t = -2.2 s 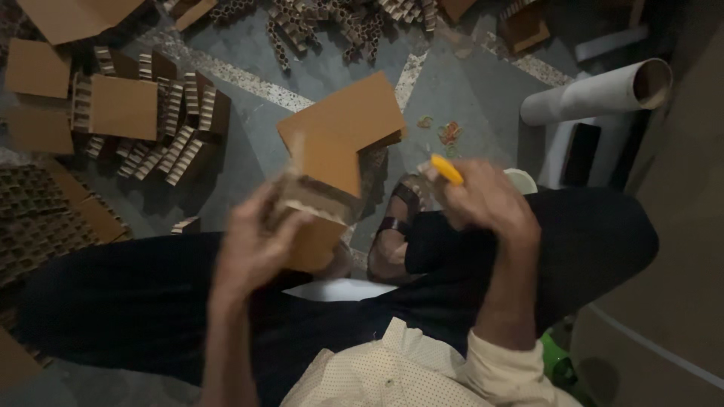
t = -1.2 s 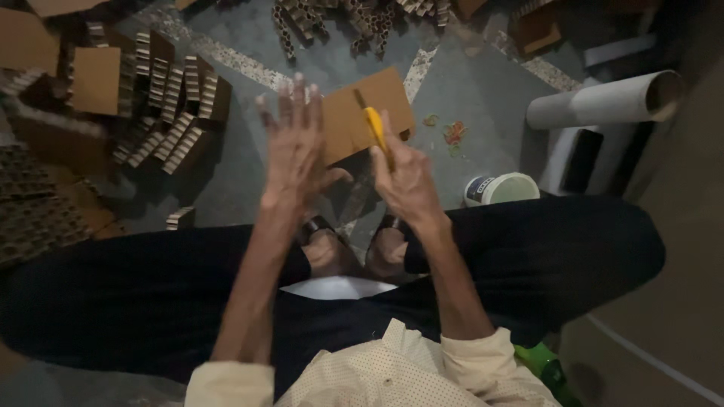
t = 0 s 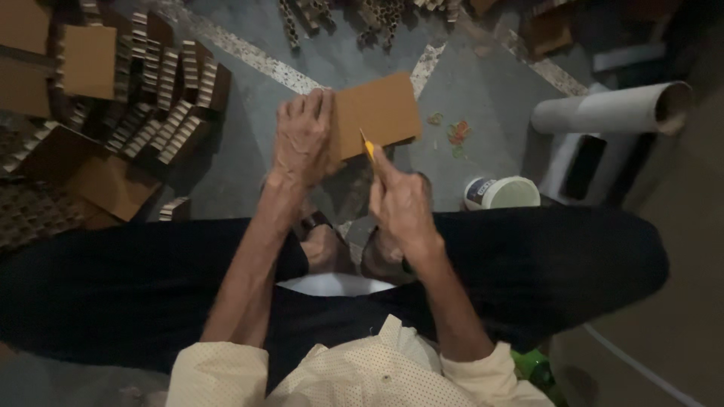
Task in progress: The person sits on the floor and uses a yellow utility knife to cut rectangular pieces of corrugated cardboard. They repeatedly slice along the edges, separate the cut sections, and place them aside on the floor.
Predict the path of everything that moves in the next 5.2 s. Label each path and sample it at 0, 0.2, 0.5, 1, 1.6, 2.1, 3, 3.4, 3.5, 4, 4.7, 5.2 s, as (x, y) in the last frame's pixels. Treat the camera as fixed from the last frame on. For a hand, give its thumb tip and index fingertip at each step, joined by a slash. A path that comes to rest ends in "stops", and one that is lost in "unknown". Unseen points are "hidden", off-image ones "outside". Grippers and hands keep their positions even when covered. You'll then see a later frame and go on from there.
yellow utility knife: (370, 150) (377, 204) (392, 156) (374, 126) (372, 126) (369, 111) (381, 177) (398, 183) (394, 157) (372, 125) (378, 158) (374, 169)
left hand: (329, 148)/(327, 90) (337, 158)/(328, 88) (339, 177)/(343, 91) (350, 162)/(352, 107) (350, 164)/(352, 107) (351, 161)/(353, 106) (351, 164)/(351, 108) (350, 156)/(353, 104) (351, 162)/(352, 107) stops
right hand: (379, 180)/(376, 146) (385, 221)/(385, 188) (392, 181)/(403, 141) (375, 150)/(382, 112) (376, 151)/(381, 111) (377, 135)/(374, 99) (384, 197)/(387, 162) (396, 204)/(404, 167) (391, 178)/(400, 139) (378, 146)/(380, 106) (385, 181)/(383, 144) (373, 193)/(382, 160)

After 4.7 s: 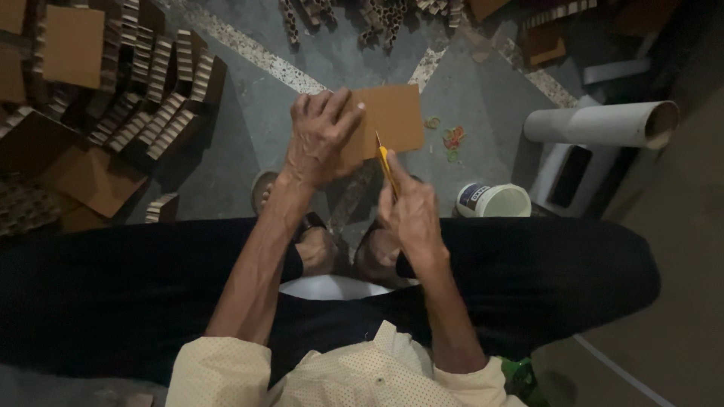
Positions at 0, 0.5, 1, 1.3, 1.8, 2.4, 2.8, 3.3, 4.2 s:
yellow utility knife: (385, 161) (379, 171) (474, 189) (435, 199) (428, 216) (454, 180) (459, 147) (426, 129) (371, 115)
brown honeycomb cardboard piece: (360, 123) (358, 120) (390, 160) (385, 200) (373, 215) (375, 218) (84, 75) (122, 49) (122, 49)
brown honeycomb cardboard piece: hidden hidden (380, 139) (380, 139) (380, 139) (380, 139) (380, 139) (360, 124) (364, 118)
left hand: (354, 163)/(360, 109) (355, 162)/(359, 110) (386, 207)/(384, 129) (391, 205)/(380, 178) (388, 201)/(384, 206) (365, 224)/(357, 186) (125, 128)/(112, 120) (320, 122)/(291, 113) (348, 163)/(338, 88)
right hand: (391, 183)/(391, 146) (377, 194)/(388, 163) (448, 180)/(456, 177) (436, 183)/(414, 178) (391, 215)/(404, 186) (455, 182)/(459, 175) (435, 151)/(450, 137) (397, 134)/(417, 128) (376, 135)/(379, 107)

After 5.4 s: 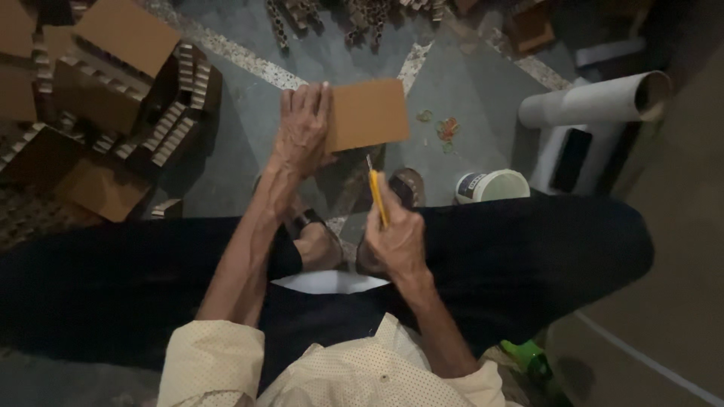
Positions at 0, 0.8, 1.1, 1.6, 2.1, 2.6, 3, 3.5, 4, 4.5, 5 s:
yellow utility knife: (377, 192) (366, 128) (365, 126) (366, 122) (363, 115) (370, 152) (371, 167) (380, 200) (368, 126) (364, 115) (369, 173)
left hand: (335, 159)/(324, 84) (342, 159)/(349, 105) (343, 159)/(349, 102) (344, 152)/(349, 103) stops
right hand: (376, 204)/(383, 168) (366, 142)/(372, 109) (366, 143)/(371, 109) (366, 141)/(371, 107) (368, 136)/(368, 104) (373, 171)/(374, 137) (372, 190)/(376, 158) (381, 204)/(384, 173) (371, 140)/(374, 106) (374, 134)/(369, 103) (371, 192)/(376, 161)

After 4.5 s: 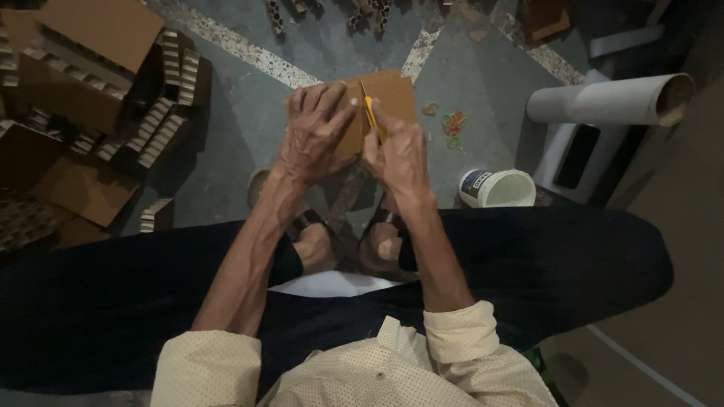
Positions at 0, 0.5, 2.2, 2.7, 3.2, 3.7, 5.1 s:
yellow utility knife: (370, 114) (374, 174) (484, 171) (481, 130) (368, 123) (359, 112) (369, 123)
brown honeycomb cardboard piece: (353, 118) (350, 117) (374, 212) (72, 98) (69, 139) stops
left hand: (347, 156)/(353, 103) (349, 150)/(352, 106) (379, 237)/(373, 211) (104, 155)/(29, 134) (341, 163)/(320, 80) (330, 150)/(323, 83) (347, 145)/(349, 97)
right hand: (381, 134)/(375, 101) (376, 194)/(382, 162) (463, 155)/(454, 150) (456, 121)/(460, 112) (370, 143)/(377, 107) (367, 131)/(368, 99) (369, 136)/(374, 100)

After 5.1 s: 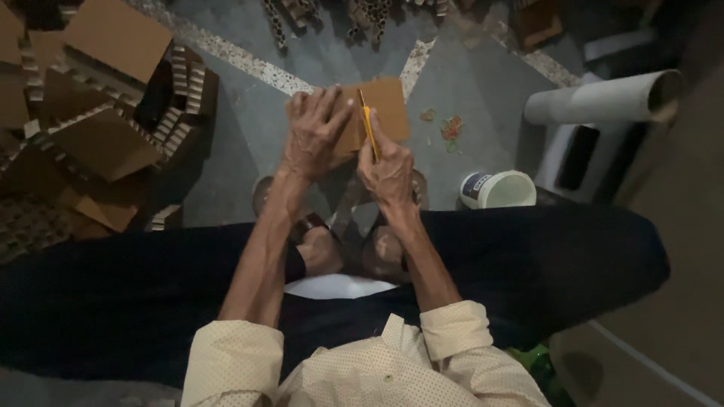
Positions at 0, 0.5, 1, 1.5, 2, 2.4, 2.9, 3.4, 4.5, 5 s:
yellow utility knife: (369, 127) (366, 124) (367, 122) (362, 113) (370, 141) (374, 160) (382, 193) (365, 118) (371, 155) (372, 154)
right hand: (370, 139)/(373, 104) (370, 140)/(373, 103) (371, 139)/(372, 104) (370, 136)/(368, 100) (374, 164)/(373, 128) (379, 183)/(377, 148) (385, 205)/(385, 170) (370, 137)/(371, 99) (373, 177)/(375, 144) (374, 179)/(376, 147)

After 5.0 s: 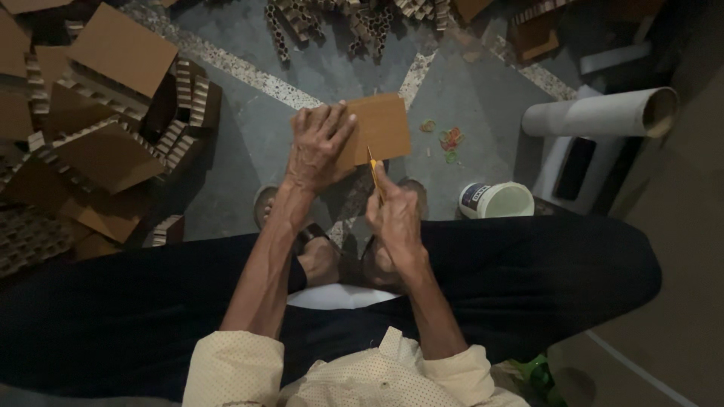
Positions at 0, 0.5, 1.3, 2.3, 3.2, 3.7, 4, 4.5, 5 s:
yellow utility knife: (374, 171) (374, 171) (374, 181) (377, 197) (420, 213) (414, 202) (390, 211) (413, 177) (394, 173)
brown honeycomb cardboard piece: (352, 133) (352, 131) (353, 140) (351, 133) (342, 207) (334, 218) (345, 217) (321, 212) (87, 102)
left hand: (349, 168)/(351, 119) (348, 170)/(351, 120) (351, 163)/(353, 117) (347, 168)/(351, 118) (342, 203)/(328, 182) (347, 194)/(328, 189) (359, 207)/(346, 206) (316, 207)/(298, 174) (243, 159)/(138, 147)
right hand: (376, 195)/(378, 163) (375, 198)/(376, 167) (373, 196)/(380, 165) (375, 207)/(384, 180) (405, 198)/(398, 202) (386, 195)/(386, 190) (359, 208)/(373, 191) (414, 177)/(420, 173) (384, 174)/(396, 154)

